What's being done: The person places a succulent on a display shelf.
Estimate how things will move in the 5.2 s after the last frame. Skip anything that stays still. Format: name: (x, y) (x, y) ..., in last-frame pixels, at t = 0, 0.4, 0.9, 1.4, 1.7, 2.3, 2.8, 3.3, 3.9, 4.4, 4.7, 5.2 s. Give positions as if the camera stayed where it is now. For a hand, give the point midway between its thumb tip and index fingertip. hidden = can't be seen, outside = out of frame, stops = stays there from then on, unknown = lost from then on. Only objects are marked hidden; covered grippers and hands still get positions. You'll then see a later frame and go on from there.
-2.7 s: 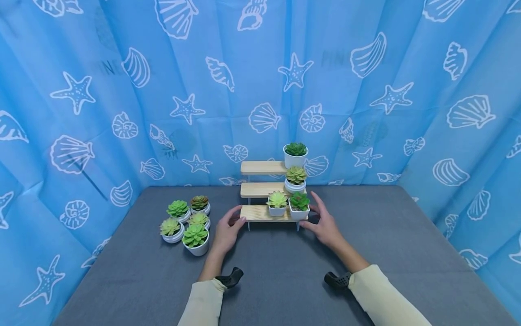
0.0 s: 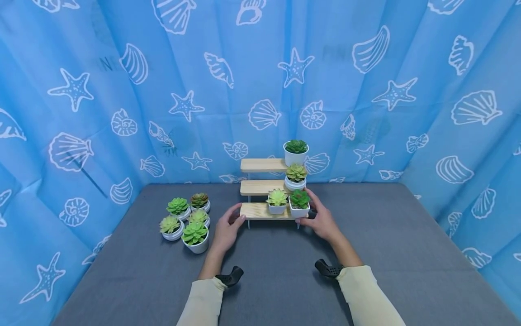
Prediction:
bright green succulent in tall round white pot: (195, 237) (195, 237) (195, 237) (195, 237) (195, 237) (195, 237) (195, 237) (195, 237) (197, 238) (197, 238) (200, 238) (210, 232)
left hand: (248, 209) (247, 209) (243, 198) (243, 194) (231, 199) (204, 214) (193, 230) (191, 238) (196, 236) (198, 236) (201, 236) (211, 230)

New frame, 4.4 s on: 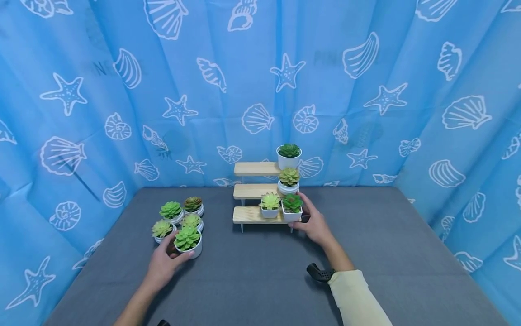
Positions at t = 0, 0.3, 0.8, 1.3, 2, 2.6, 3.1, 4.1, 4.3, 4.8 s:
bright green succulent in tall round white pot: (188, 242) (191, 242) (202, 235) (215, 222) (230, 203) (241, 205) stops
left hand: (191, 240) (193, 240) (204, 233) (216, 220) (233, 202) (244, 202) (248, 202) (226, 220) (221, 224) (209, 233)

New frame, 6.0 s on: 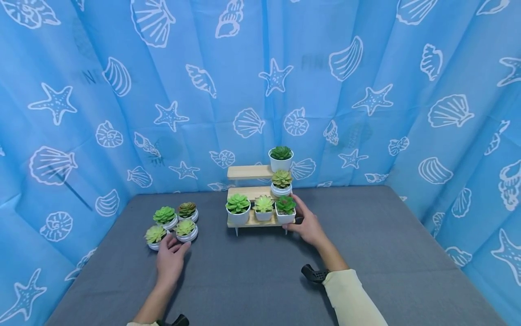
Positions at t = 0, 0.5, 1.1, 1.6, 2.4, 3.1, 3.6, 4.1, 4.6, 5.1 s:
small pale green succulent in squat round pot: (186, 231) (188, 229) (190, 227) (193, 227) (202, 211) (213, 191) (226, 185) (230, 186) (231, 186) (238, 186)
left hand: (183, 237) (189, 230) (193, 227) (198, 227) (204, 210) (216, 189) (230, 183) (232, 185) (229, 189) (235, 188)

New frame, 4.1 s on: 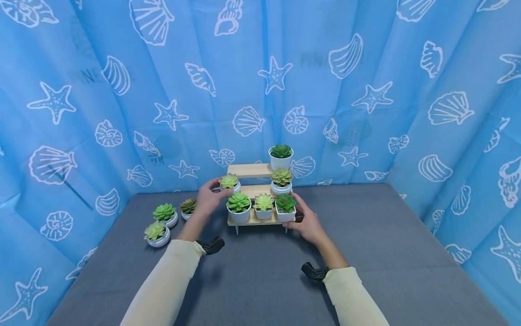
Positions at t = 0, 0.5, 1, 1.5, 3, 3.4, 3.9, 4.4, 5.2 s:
small pale green succulent in squat round pot: (230, 185) (231, 185) (239, 185) (246, 185) (257, 185) stops
left hand: (232, 184) (229, 188) (235, 187) (241, 188) (254, 188) (243, 186) (224, 195) (207, 212) (176, 221)

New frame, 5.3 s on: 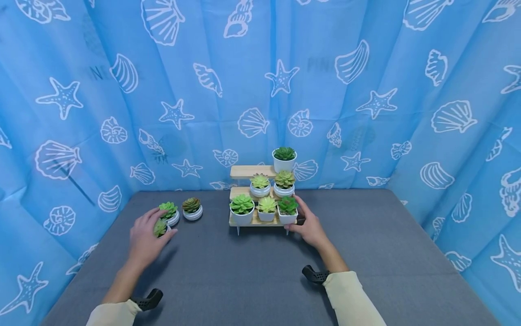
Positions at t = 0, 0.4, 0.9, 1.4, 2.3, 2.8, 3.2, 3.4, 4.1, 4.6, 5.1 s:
pale yellow-green succulent in ribbed round pot: (160, 230) (160, 230) (160, 230) (159, 233) (159, 234) (168, 223) (179, 213) (186, 209) (209, 196) (218, 187) (230, 184)
left hand: (176, 220) (169, 225) (157, 230) (161, 233) (160, 236) (170, 224) (180, 214) (187, 210) (211, 196) (221, 187) (231, 184)

